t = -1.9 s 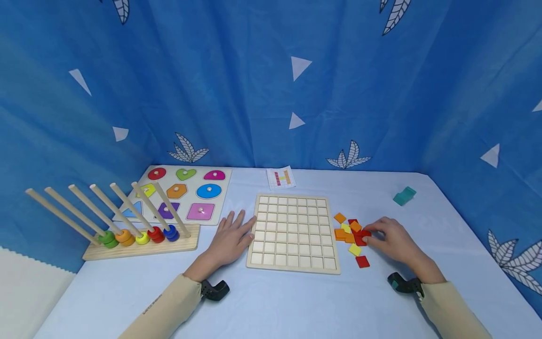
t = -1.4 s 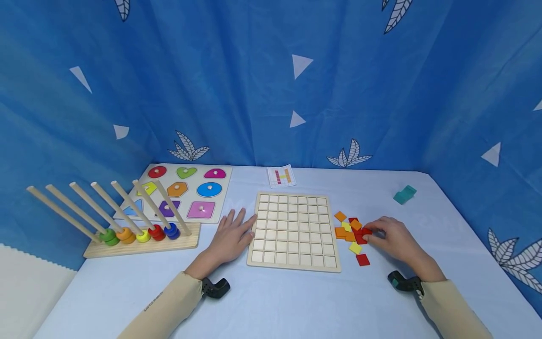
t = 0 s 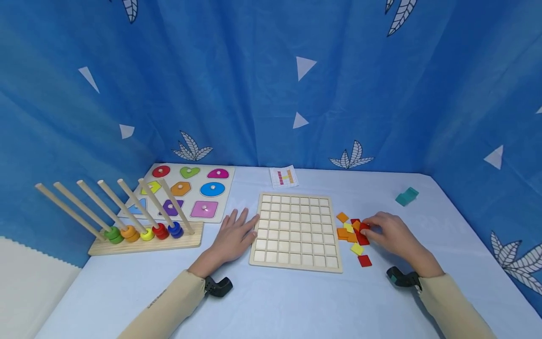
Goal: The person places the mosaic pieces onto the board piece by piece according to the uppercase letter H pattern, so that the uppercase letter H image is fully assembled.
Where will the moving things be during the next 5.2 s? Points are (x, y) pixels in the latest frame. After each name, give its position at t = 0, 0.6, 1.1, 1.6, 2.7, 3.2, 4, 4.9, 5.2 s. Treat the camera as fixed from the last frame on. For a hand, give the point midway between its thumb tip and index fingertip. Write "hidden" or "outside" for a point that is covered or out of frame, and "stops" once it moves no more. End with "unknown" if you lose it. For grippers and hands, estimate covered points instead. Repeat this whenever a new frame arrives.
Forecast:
red square mosaic tile: (365, 227) (342, 217) (323, 208) (302, 206) (286, 204) stops
right hand: (363, 232) (342, 222) (321, 213) (300, 210) (283, 210) (282, 209) (284, 209) (327, 211) (339, 215)

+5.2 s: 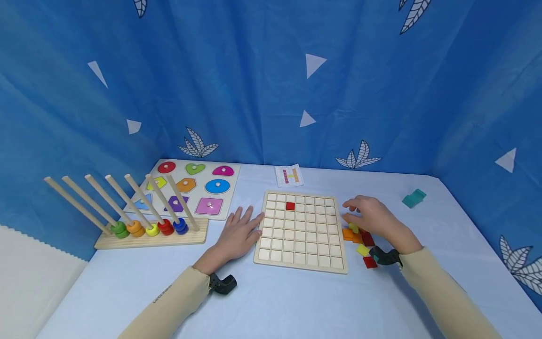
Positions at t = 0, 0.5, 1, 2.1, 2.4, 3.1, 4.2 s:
right hand: (345, 215) (358, 224) (367, 235) (370, 248) stops

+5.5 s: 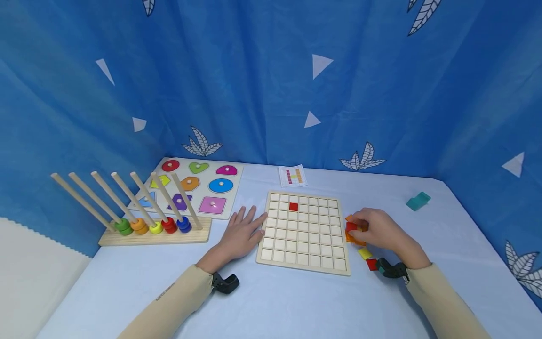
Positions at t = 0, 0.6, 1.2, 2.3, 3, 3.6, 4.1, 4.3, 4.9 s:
red square mosaic tile: (351, 227) (325, 218) (307, 214) (295, 214) stops
right hand: (351, 231) (324, 223) (304, 218) (293, 218) stops

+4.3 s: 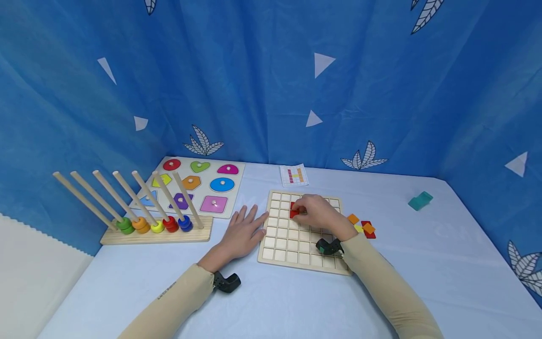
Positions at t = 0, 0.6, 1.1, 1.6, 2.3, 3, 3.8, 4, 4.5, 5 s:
right hand: (293, 218) (296, 216) (308, 213) (324, 216) (353, 222) (373, 235) (373, 239) stops

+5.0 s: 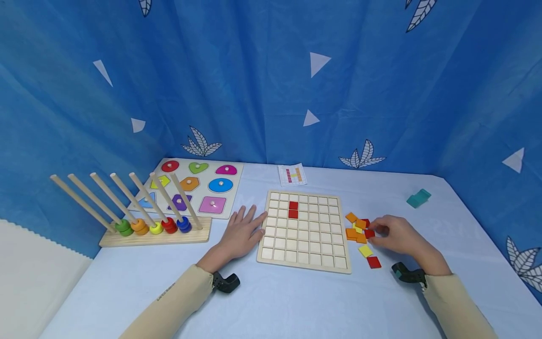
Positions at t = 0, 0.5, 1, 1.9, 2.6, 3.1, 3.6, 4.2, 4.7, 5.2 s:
red square mosaic tile: (369, 234) (370, 233) (370, 234) (371, 233) (367, 228) (343, 219) (320, 216) (306, 217) (299, 219) (295, 221)
right hand: (371, 240) (371, 240) (371, 240) (373, 240) (367, 234) (343, 225) (319, 221) (304, 222) (297, 223) (294, 226)

